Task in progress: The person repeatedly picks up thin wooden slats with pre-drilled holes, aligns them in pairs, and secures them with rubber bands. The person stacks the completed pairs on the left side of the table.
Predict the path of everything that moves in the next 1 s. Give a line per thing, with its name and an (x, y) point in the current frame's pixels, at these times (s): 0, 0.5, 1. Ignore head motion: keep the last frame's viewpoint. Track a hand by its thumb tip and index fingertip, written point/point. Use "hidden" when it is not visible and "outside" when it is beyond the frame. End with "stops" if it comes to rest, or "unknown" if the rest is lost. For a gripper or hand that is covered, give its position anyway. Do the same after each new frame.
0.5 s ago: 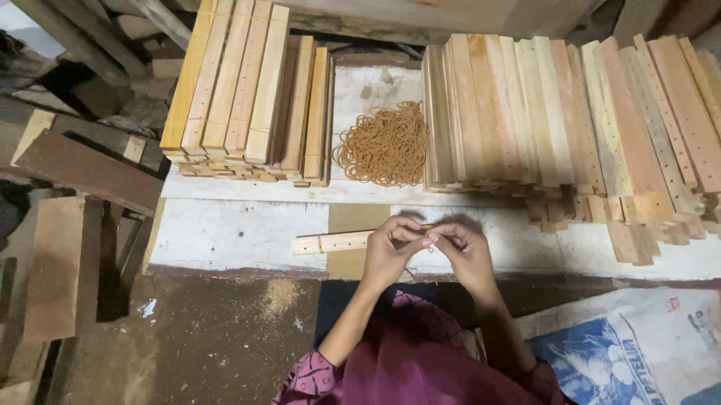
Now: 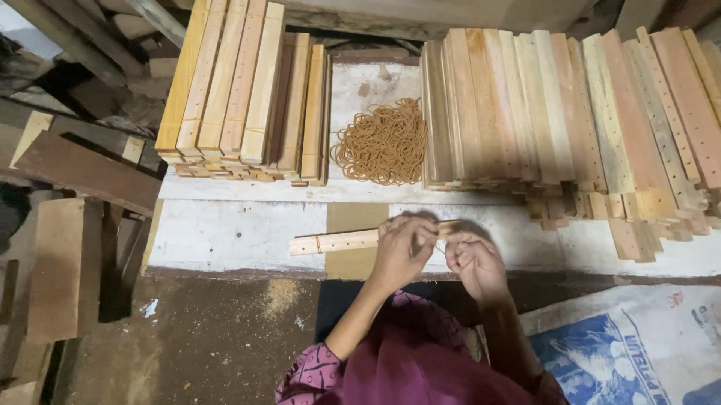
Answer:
rubber band: (440, 249) (469, 233) (443, 216)
left hand: (431, 241)/(433, 229) (431, 248)/(423, 226) (427, 235)/(415, 213)
right hand: (463, 239)/(453, 240) (459, 249)/(469, 210) (477, 261)/(461, 288)

